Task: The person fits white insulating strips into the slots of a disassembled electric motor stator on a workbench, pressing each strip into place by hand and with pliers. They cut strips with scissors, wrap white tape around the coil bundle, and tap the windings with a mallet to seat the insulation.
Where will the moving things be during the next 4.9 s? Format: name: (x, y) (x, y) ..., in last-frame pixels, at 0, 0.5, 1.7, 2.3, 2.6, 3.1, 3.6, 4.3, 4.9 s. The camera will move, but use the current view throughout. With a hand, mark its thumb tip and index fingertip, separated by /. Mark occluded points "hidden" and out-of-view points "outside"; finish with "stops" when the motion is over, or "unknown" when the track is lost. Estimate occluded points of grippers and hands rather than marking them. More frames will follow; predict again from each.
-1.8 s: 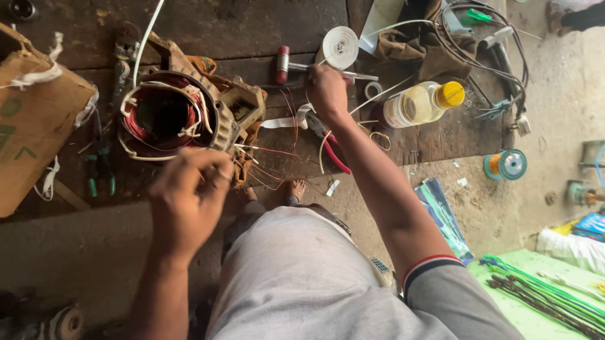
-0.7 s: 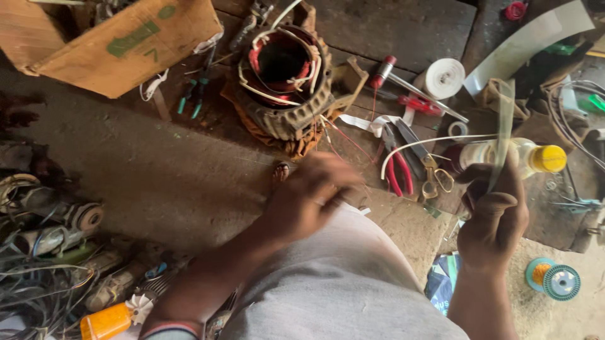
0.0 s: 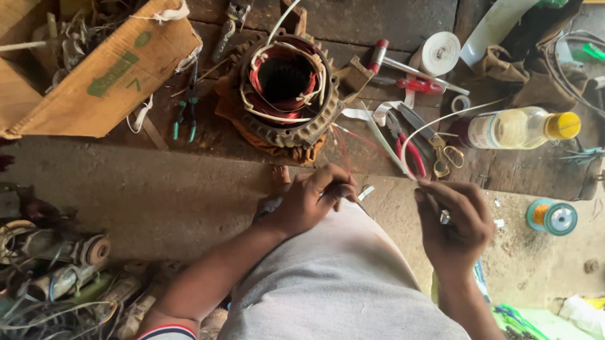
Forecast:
brass-handled scissors: (435, 144) (435, 144) (435, 144) (442, 165) (445, 157) (439, 125) stops
thin white insulating sleeve: (388, 146) (313, 142) (467, 115) (493, 117) (513, 119) (575, 125) (437, 108) outside outside
long curved white sleeve: (437, 121) (437, 121) (437, 121) (472, 109) (488, 105) stops
copper lead wire: hidden (321, 163) hidden hidden hidden hidden (560, 222) (567, 214) (539, 201)
left hand: (352, 190)/(349, 182) (315, 198)/(323, 188) (440, 125)/(433, 127) (458, 123)/(451, 120) (483, 131)/(475, 126) (392, 130)/(416, 111) (520, 210)/(527, 204) (497, 201)/(524, 197) outside
right hand: (420, 191)/(426, 181) (340, 182)/(341, 170) (452, 178)/(457, 176) (452, 180)/(450, 186) (455, 162)/(446, 164) (525, 166)/(510, 169) (422, 139)/(417, 121) outside outside

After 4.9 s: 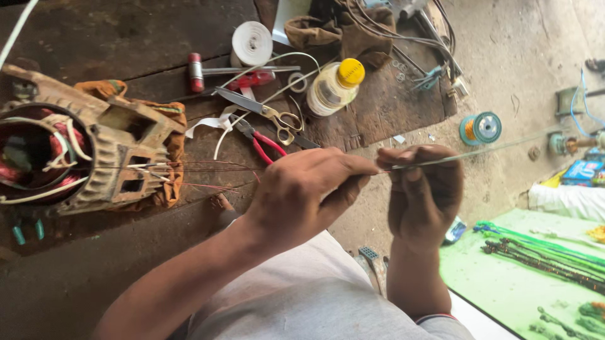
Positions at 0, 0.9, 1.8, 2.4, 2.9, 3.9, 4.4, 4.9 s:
thin white insulating sleeve: (477, 153) (490, 165) (470, 173) (364, 175) (278, 145) (72, 217) (29, 210) outside
copper lead wire: (246, 169) (263, 186) (241, 187) (172, 199) (183, 181) (112, 269) (61, 264) (3, 259)
left hand: (364, 183)/(369, 170) (371, 188)/(370, 177) (369, 185)/(363, 172) (297, 191)/(280, 177) (202, 177)/(192, 162) (94, 195)/(91, 192) (13, 162)/outside outside
right hand: (416, 171)/(425, 156) (397, 182)/(409, 171) (386, 179)/(397, 168) (315, 183)/(312, 171) (239, 167)/(234, 158) (325, 222)/(347, 201) (237, 166)/(229, 144) (218, 88)/(217, 72)

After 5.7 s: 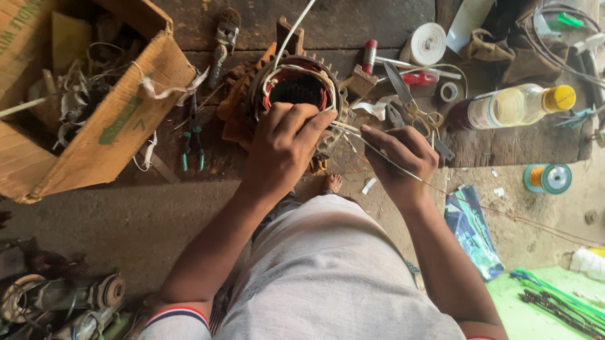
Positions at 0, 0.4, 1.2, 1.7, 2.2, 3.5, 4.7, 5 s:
brass-handled scissors: (414, 111) (414, 111) (414, 111) (414, 111) (427, 149) hidden (519, 138) (519, 138)
cream insulating sleeve: (352, 130) (370, 149) (560, 216) hidden hidden hidden (533, 206) outside
copper lead wire: (492, 210) (492, 210) (552, 145) outside hidden hidden outside outside
left hand: (323, 133)/(333, 111) (318, 132)/(330, 122) (460, 162)/(457, 152) outside outside outside outside (587, 194)/outside
right hand: (367, 143)/(366, 127) (394, 170)/(396, 154) (456, 165)/(466, 157) (464, 124)/(471, 103) (479, 155)/(460, 154) (592, 138)/(571, 137) (560, 188)/(547, 185) (597, 207)/(587, 200)

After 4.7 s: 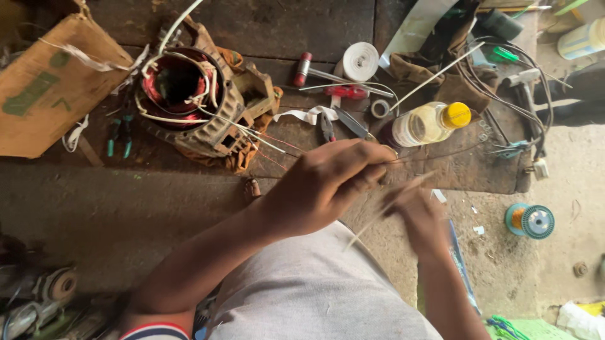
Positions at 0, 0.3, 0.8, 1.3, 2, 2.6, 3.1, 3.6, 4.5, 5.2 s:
cream insulating sleeve: (383, 212) (475, 207) (478, 159) (477, 163) (486, 185) (422, 209) (387, 179) (336, 132) (188, 128) (195, 119)
copper lead wire: (416, 160) (400, 173) (365, 200) (364, 198) (368, 201) (353, 204) (304, 167) (245, 128) hidden (234, 176)
left hand: (379, 176)/(385, 161) (375, 186)/(387, 168) (333, 212)/(347, 202) (333, 210)/(346, 199) (338, 212)/(351, 201) (353, 213)/(353, 170) (301, 163)/(311, 142) (246, 130)/(243, 121) (249, 200)/(260, 168) (211, 139)/(210, 135)
right hand: (407, 194)/(398, 191) (427, 213)/(419, 205) (437, 171)/(442, 157) (435, 175)/(441, 161) (426, 185)/(436, 174) (375, 211)/(386, 199) (347, 180)/(351, 172) (309, 138)/(312, 132) (434, 248)/(425, 238) (354, 215)/(379, 172)

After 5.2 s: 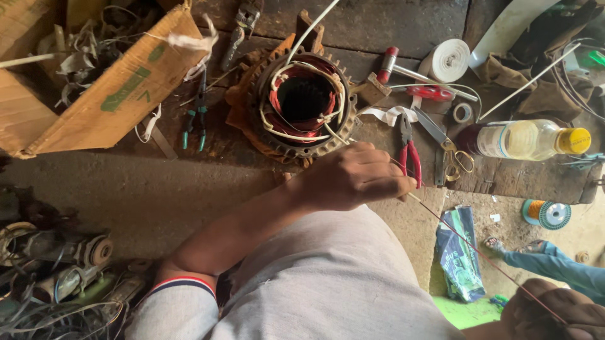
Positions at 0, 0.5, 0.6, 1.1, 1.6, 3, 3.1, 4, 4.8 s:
brass-handled scissors: (446, 146) (446, 146) (446, 146) (446, 146) (446, 146) (446, 146) (446, 146) hidden (492, 186)
cream insulating sleeve: (529, 82) (529, 82) (529, 82) (527, 86) (445, 116) (348, 16) (346, 16) (340, 100) (367, 125)
copper lead wire: (477, 250) (469, 243) stops
white-sleeved lead wire with red tip: (310, 26) (310, 26) (310, 26) (310, 26) (310, 26) (351, 1) outside (364, 27) (364, 27)
left hand: (400, 188)/(405, 185) (366, 193)/(382, 189) (359, 196)/(376, 190) (326, 182)/(333, 172) (298, 81)/(303, 75) (289, 50)/(296, 31) (289, 51)/(297, 31) (490, 157)/(504, 148) (502, 137)/(495, 134)
right hand: (550, 275)/(583, 239) (453, 139)/(452, 125) (459, 126)/(460, 108) (474, 79)/(476, 66) (341, 96)/(343, 82) outside outside (494, 164)/(499, 155) (465, 188)/(458, 191)

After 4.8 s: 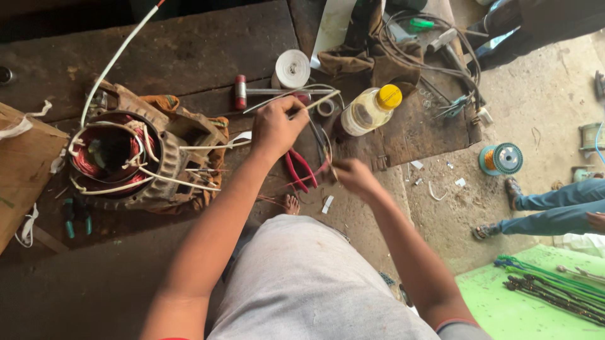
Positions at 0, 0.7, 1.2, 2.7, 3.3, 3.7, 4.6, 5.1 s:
brass-handled scissors: (326, 156) (334, 167) (274, 143) (274, 143) (274, 143) (274, 143) hidden hidden
cream insulating sleeve: (241, 144) (244, 158) (277, 135) (409, 266) (341, 248) (354, 200) (279, 100) (260, 102)
white-sleeved lead wire with red tip: (115, 59) (115, 59) (115, 59) (132, 141) (131, 127) (180, 91) (148, 107) (134, 99)
left hand: (306, 109)/(301, 108) (317, 128)/(313, 124) (366, 194)/(361, 192) (253, 227)/(254, 216) (252, 210)/(250, 196) (138, 87)/(135, 75) (134, 110)/(126, 102) (131, 105)/(121, 96)
right hand: (321, 167)/(324, 172) (328, 175)/(323, 183) (355, 165)/(340, 155) (323, 243)/(336, 229) (294, 221)/(307, 214) (289, 163)/(296, 153) (218, 105)/(219, 114) (207, 95)/(203, 92)

